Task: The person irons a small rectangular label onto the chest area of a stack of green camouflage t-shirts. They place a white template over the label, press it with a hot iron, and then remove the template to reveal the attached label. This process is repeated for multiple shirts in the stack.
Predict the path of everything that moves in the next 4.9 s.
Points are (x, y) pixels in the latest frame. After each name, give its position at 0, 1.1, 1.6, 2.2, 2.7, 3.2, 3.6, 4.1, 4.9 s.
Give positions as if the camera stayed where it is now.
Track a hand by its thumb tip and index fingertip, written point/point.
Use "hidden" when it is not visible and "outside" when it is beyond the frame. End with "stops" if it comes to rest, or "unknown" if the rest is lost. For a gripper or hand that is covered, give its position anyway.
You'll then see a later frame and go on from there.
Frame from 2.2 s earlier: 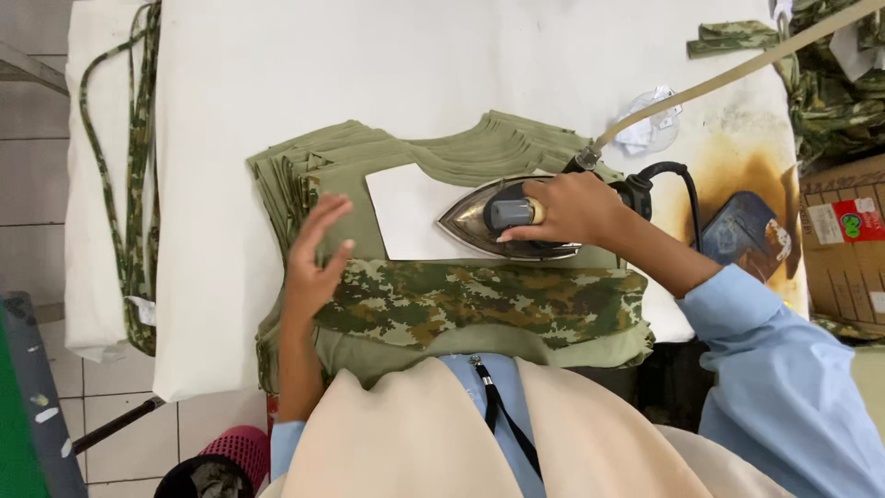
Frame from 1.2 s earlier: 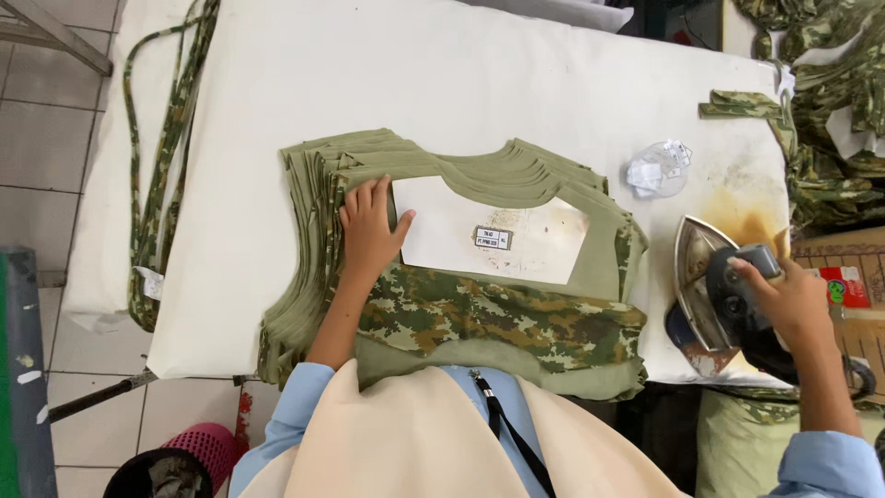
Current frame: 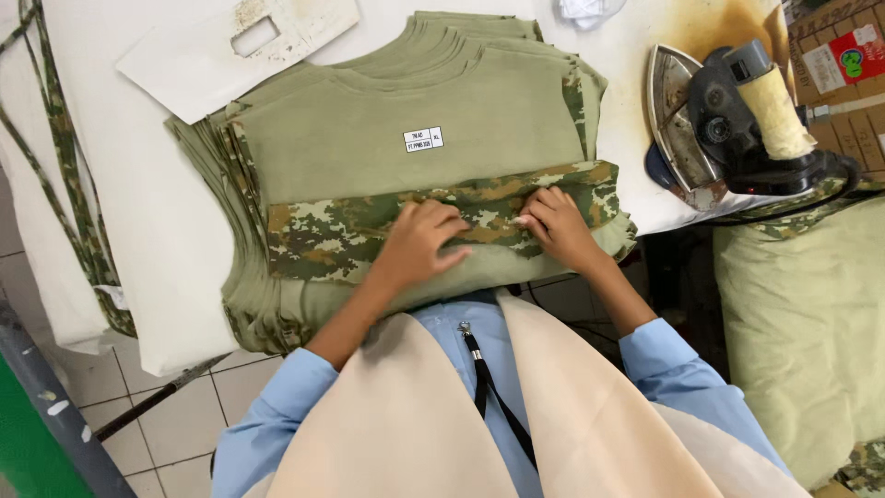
white template with cutout: (246, 35) (246, 35) (246, 35) (246, 35) (246, 35) (252, 36) outside (424, 149) (428, 143)
green camouflage t-shirt: (449, 224) (449, 233) (449, 227) (429, 136) (423, 129) stops
left hand: (470, 249)/(464, 228) (502, 242)/(480, 237) (448, 230)/(462, 211) (269, 116)/(281, 126) (397, 139)/(392, 114) (254, 57)/(193, 25) outside (419, 148)/(423, 120) (393, 204)/(347, 113)
right hand: (518, 217)/(526, 220) (519, 219)/(525, 227) (530, 229)/(530, 220) (580, 64)/(565, 70) (477, 140)/(483, 95) (478, 146)/(473, 127) (563, 107)/(559, 98) (480, 140)/(493, 93) (472, 151)/(494, 88)

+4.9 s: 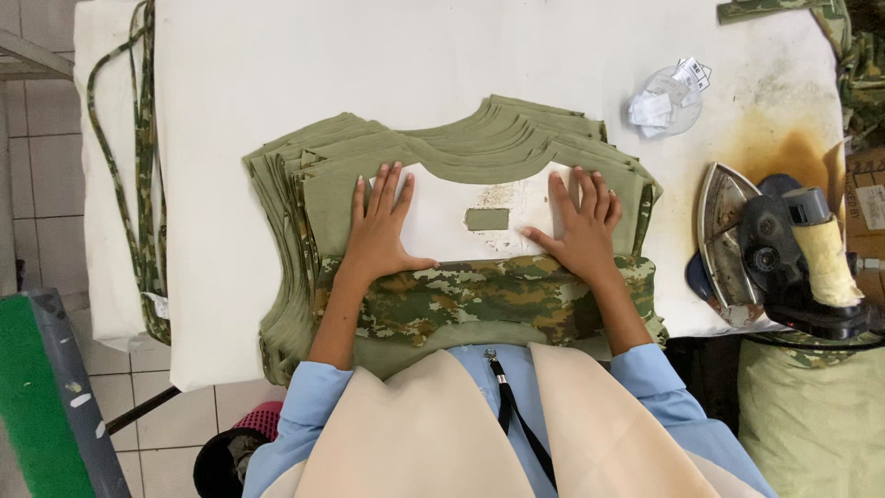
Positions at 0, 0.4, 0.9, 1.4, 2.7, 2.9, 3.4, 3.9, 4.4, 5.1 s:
small rectangular label: hidden hidden hidden hidden (486, 196) (488, 209) (487, 217) stops
left hand: (438, 269)/(412, 178) (440, 269)/(423, 181) (447, 242)/(441, 187) stops
right hand: (522, 233)/(554, 177) (524, 229)/(555, 177) (673, 105)/(669, 102) (657, 127)/(672, 105) (487, 228)/(492, 198) (492, 236)/(489, 216) (495, 246)/(487, 223) (496, 247)/(488, 226) (495, 247)/(490, 226) (522, 248)/(515, 226)

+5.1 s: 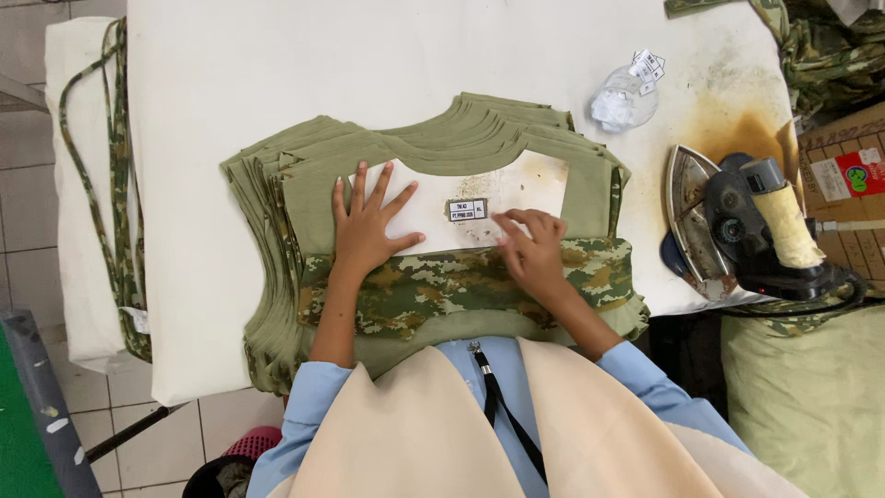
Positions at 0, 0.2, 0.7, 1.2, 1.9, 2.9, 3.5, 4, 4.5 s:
steam iron: (743, 227) (743, 227) (731, 225) (518, 203) (661, 198) (749, 220) stops
white template with cutout: (460, 206) (460, 206) (460, 206) (460, 206) (460, 206) (330, 83) (320, 175) stops
left hand: (427, 236)/(416, 186) (426, 235)/(416, 181) (426, 235)/(417, 180) (364, 210)/(375, 182) (344, 192)/(334, 175) (161, 69)/(171, 83) (506, 318)/(507, 301) (514, 294)/(510, 294) (463, 296)/(472, 276)
right hand: (501, 236)/(492, 216) (701, 172)/(764, 141) (721, 188)/(745, 187) (481, 221)/(487, 176) (656, 184)/(677, 161) (606, 258)/(603, 253) (545, 296)/(553, 296) (547, 318)/(553, 307) (566, 302)/(566, 300)

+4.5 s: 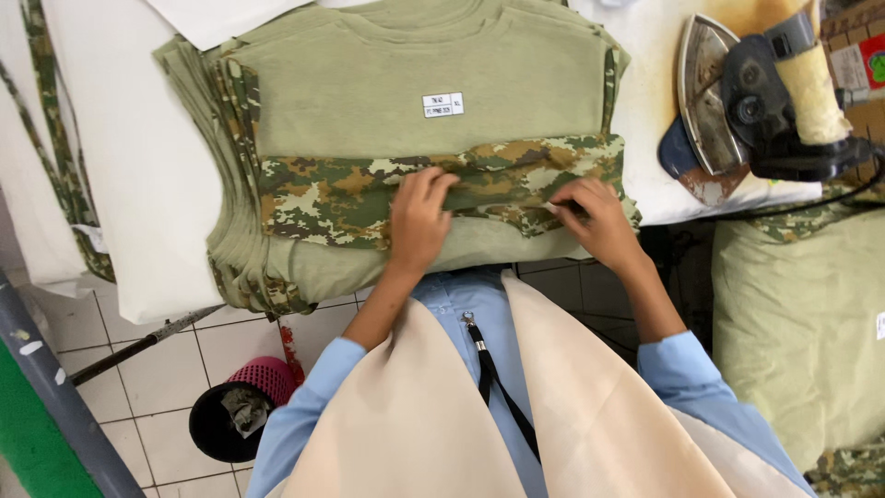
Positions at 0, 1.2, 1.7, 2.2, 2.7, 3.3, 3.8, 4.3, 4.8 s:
white template with cutout: (235, 14) (235, 14) outside outside (431, 76) (435, 85) (435, 90) stops
green camouflage t-shirt: (445, 194) (422, 85) (428, 95) stops
left hand: (444, 203)/(452, 179) (272, 59)/(232, 34) outside outside (420, 92)/(425, 55) (388, 165)/(359, 67) (389, 166)/(363, 70) (392, 134)/(379, 74) (390, 135)/(376, 73)
right hand: (554, 205)/(554, 202) (567, 47)/(605, 10) (470, 116)/(464, 105) (654, 42)/(675, 16) (490, 105)/(520, 59) (494, 102)/(523, 65) (494, 102)/(523, 67) (553, 31)/(562, 15) outside

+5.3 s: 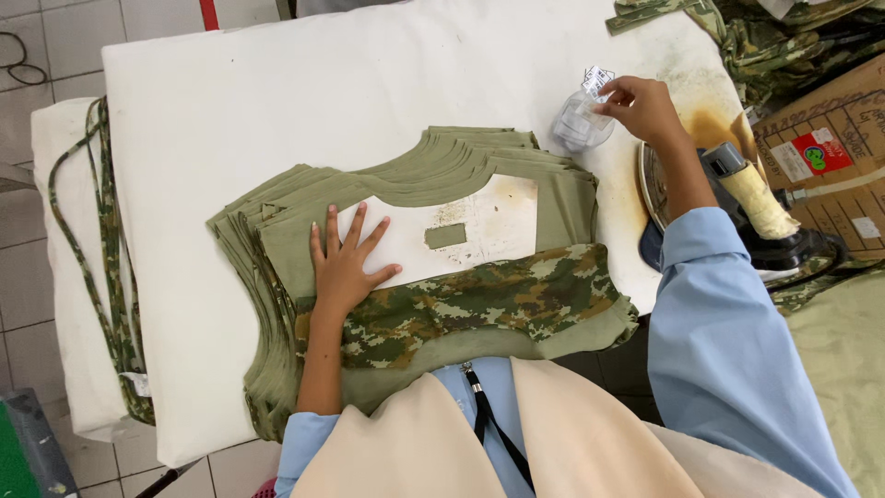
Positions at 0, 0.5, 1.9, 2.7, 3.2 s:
steam iron: (733, 208) (733, 208) (733, 208) (711, 199) (485, 221)
small rectangular label: (599, 100) (439, 228) (441, 238) (443, 230) hidden
left hand: (401, 267)/(386, 218) (402, 267)/(386, 221) (400, 268)/(386, 221) (401, 264)/(383, 213) (362, 247)/(375, 224)
right hand: (595, 108)/(601, 96) (444, 230)/(448, 229) (451, 265)/(445, 242) (702, 168)/(726, 167) (462, 243)/(482, 207)

